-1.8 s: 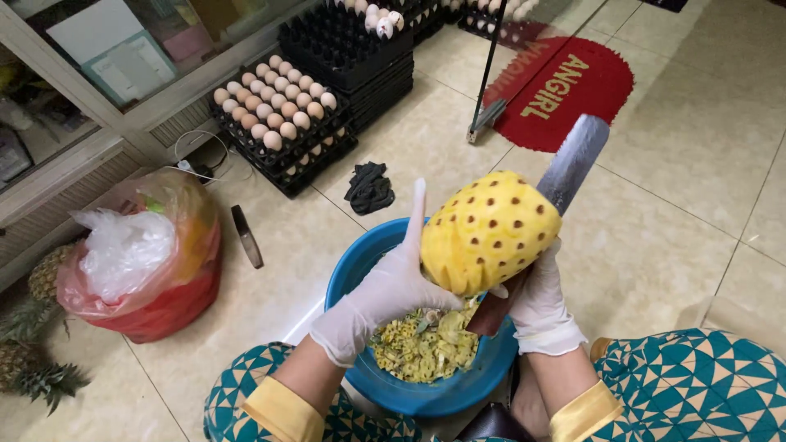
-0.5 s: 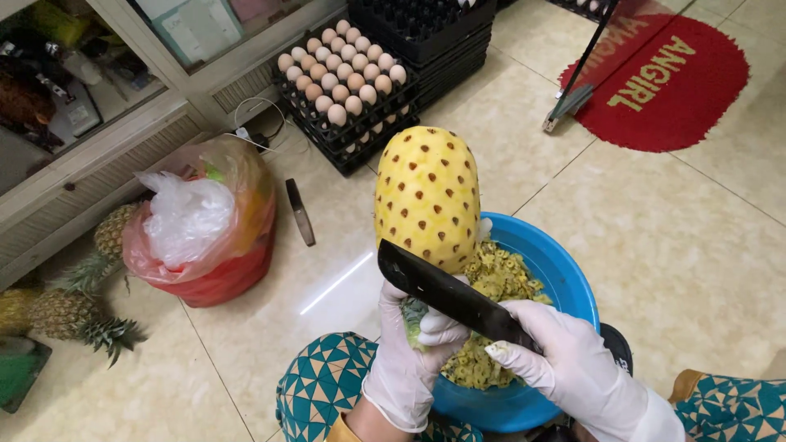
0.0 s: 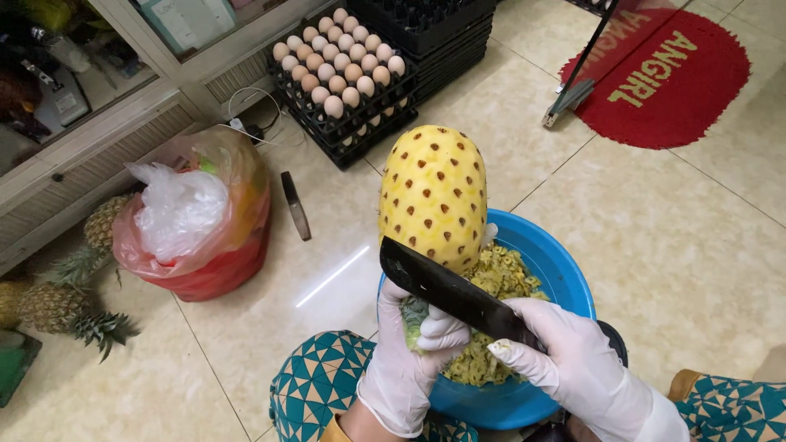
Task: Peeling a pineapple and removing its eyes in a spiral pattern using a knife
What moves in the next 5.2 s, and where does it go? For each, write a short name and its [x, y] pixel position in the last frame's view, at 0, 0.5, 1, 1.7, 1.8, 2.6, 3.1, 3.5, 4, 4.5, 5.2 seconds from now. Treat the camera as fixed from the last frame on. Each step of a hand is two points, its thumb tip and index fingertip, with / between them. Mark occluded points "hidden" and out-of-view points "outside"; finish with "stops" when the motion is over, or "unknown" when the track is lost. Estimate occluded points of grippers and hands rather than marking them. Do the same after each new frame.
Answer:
peeled yellow pineapple: [432, 200] [444, 206] [437, 201] [420, 207] [415, 205] [440, 219] [442, 224] [448, 227] [438, 213] [451, 215] [443, 214]
large dark knife with wooden handle: [467, 303] [476, 312] [478, 307] [517, 350] [505, 294] [499, 300] [501, 302] [485, 300] [507, 291] [503, 311] [500, 312]
left hand: [417, 281]/[428, 313] [422, 289]/[441, 324] [417, 290]/[436, 329] [425, 291]/[448, 318] [413, 289]/[438, 319] [413, 305]/[430, 344] [416, 311]/[433, 352] [426, 317]/[441, 360] [442, 306]/[464, 270] [446, 312]/[465, 296] [444, 308]/[462, 286]
right hand: [500, 348]/[499, 308] [510, 354]/[511, 341] [517, 357]/[520, 341] [524, 361]/[493, 382] [536, 351]/[492, 393] [532, 346]/[495, 388] [532, 348]/[497, 389] [506, 338]/[480, 386] [544, 350]/[529, 359] [534, 359]/[539, 356] [536, 364]/[541, 368]

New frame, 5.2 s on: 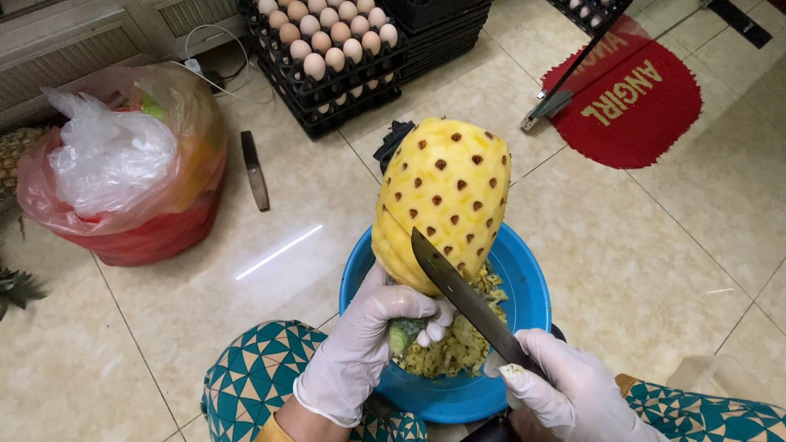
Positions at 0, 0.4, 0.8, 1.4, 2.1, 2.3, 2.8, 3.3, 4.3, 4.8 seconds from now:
peeled yellow pineapple: [442, 204] [448, 210] [468, 219] [461, 212] [464, 206] [494, 189] [531, 203] [498, 211] [510, 219] [534, 232]
large dark knife with wooden handle: [476, 312] [474, 315] [471, 293] [505, 301] [503, 293] [526, 266] [548, 261] [523, 287] [530, 292] [530, 299]
left hand: [433, 308]/[451, 284] [435, 317]/[451, 294] [443, 327]/[451, 268] [429, 311]/[453, 283] [432, 307]/[457, 269] [454, 297]/[468, 239] [503, 295]/[489, 208] [485, 287]/[461, 214] [487, 295]/[455, 203] [501, 313]/[478, 214]
right hand: [510, 369]/[510, 372] [505, 372]/[506, 366] [492, 345]/[485, 344] [537, 347]/[484, 398] [530, 337]/[480, 382] [551, 311]/[491, 361] [564, 284]/[519, 332] [540, 332]/[534, 341] [549, 337]/[535, 351] [545, 343]/[530, 347]

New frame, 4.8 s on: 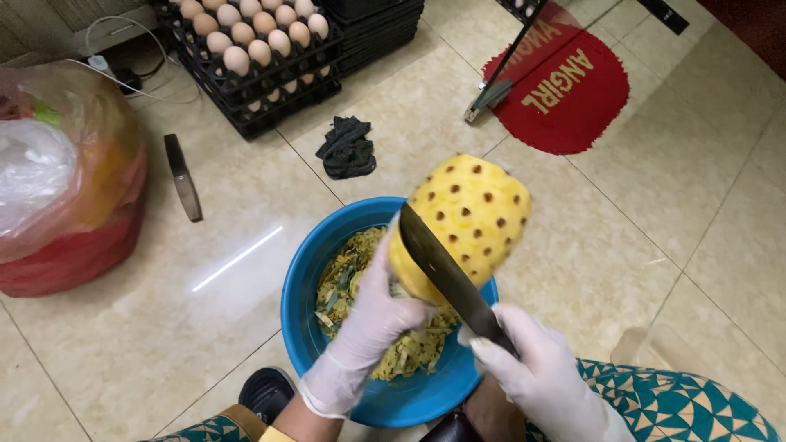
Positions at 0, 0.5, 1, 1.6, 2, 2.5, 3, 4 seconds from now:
peeled yellow pineapple: [461, 227] [469, 230] [469, 233] [476, 237] [465, 231] [458, 229] [478, 241] [387, 186]
large dark knife with wooden handle: [464, 295] [508, 293] [504, 291] [512, 295] [498, 284] [491, 274] [510, 269] [504, 335]
left hand: [431, 313]/[407, 212] [432, 315]/[421, 222] [429, 317]/[417, 209] [443, 317]/[420, 210] [433, 311]/[408, 207] [427, 311]/[397, 202] [446, 309]/[406, 206] [376, 279]/[396, 235]
right hand: [478, 339]/[467, 343] [536, 334]/[486, 394] [528, 329]/[484, 382] [534, 339]/[518, 415] [521, 315]/[479, 370] [517, 296]/[472, 358] [522, 287]/[478, 349] [504, 354]/[473, 384]

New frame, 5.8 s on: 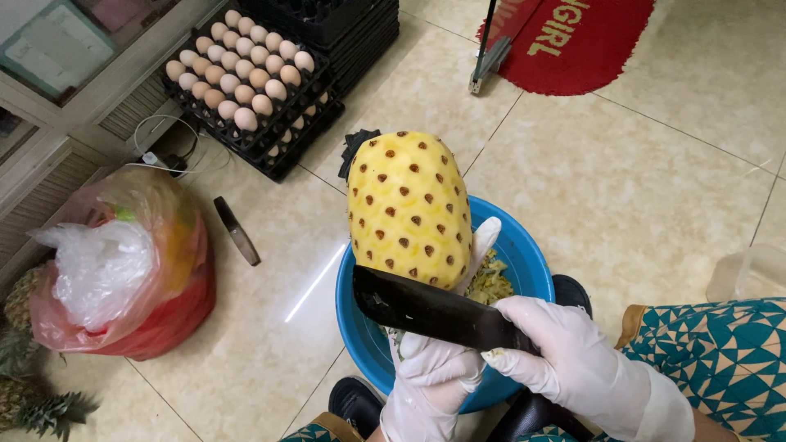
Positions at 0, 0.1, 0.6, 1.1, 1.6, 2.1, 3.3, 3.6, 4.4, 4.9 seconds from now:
peeled yellow pineapple: hidden [410, 211] [416, 214] [434, 220] [425, 219] [440, 226] [451, 222] [446, 219] [452, 218] [434, 213]
large dark knife with wooden handle: [448, 317] [450, 317] [455, 312] [450, 270] [517, 299] [508, 302] [521, 317] [506, 313] [482, 284] [507, 287]
right hand: [495, 356]/[490, 320] [495, 356]/[492, 322] [498, 353]/[506, 324] [489, 325]/[513, 320] [554, 328]/[510, 382] [552, 334]/[512, 381] [568, 362]/[566, 359] [554, 363]/[553, 342] [519, 338]/[528, 335] [547, 325]/[522, 384]

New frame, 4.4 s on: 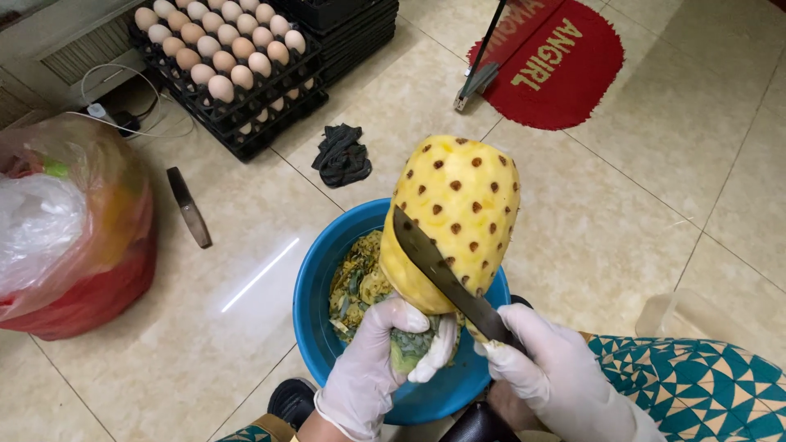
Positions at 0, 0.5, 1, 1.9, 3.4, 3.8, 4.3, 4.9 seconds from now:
peeled yellow pineapple: [451, 222] [433, 215] [450, 218] [443, 217] [431, 215] [441, 221] [436, 219] [453, 226]
large dark knife with wooden handle: [461, 292] [500, 296] [493, 295] [491, 300] [477, 306] [474, 297] [470, 275] [492, 282]
left hand: [425, 320]/[438, 354] [401, 299]/[420, 342] [405, 307]/[418, 350] [406, 311]/[419, 347] [416, 312]/[432, 281] [423, 319]/[434, 261] [427, 312]/[411, 236] [424, 314]/[441, 258]
right hand: [492, 349]/[497, 347] [538, 336]/[503, 393] [524, 337]/[481, 383] [522, 346]/[484, 396] [509, 351]/[513, 336] [505, 346]/[505, 339] [491, 342]/[479, 348] [528, 321]/[477, 380]

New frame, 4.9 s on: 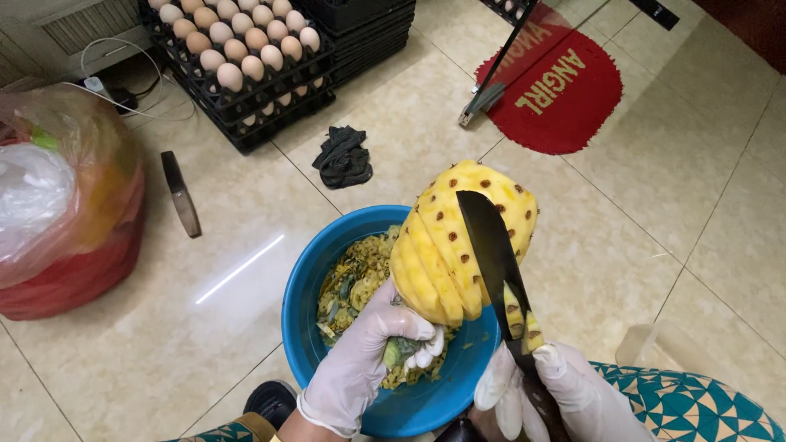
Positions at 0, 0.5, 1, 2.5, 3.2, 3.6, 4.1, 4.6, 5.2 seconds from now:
peeled yellow pineapple: [463, 242] [456, 238] [467, 245] [460, 236] [460, 239] [480, 252] [468, 244] stops
large dark knife with wooden handle: [510, 304] [501, 297] [497, 282] [487, 273] [488, 259] [507, 294] [531, 290] [528, 289] [529, 282]
left hand: [429, 329]/[446, 272] [424, 326]/[438, 266] [428, 334]/[433, 254] [442, 307]/[390, 212] [428, 306]/[377, 218] [460, 325]/[418, 223] [452, 319]/[410, 223] stops
right hand: [546, 348]/[487, 403] [524, 335]/[501, 411] [523, 316]/[473, 378] [499, 322]/[489, 337] [499, 306]/[474, 329] [517, 317]/[487, 337] [565, 314]/[494, 377] [561, 320]/[495, 373] [558, 313]/[493, 370]

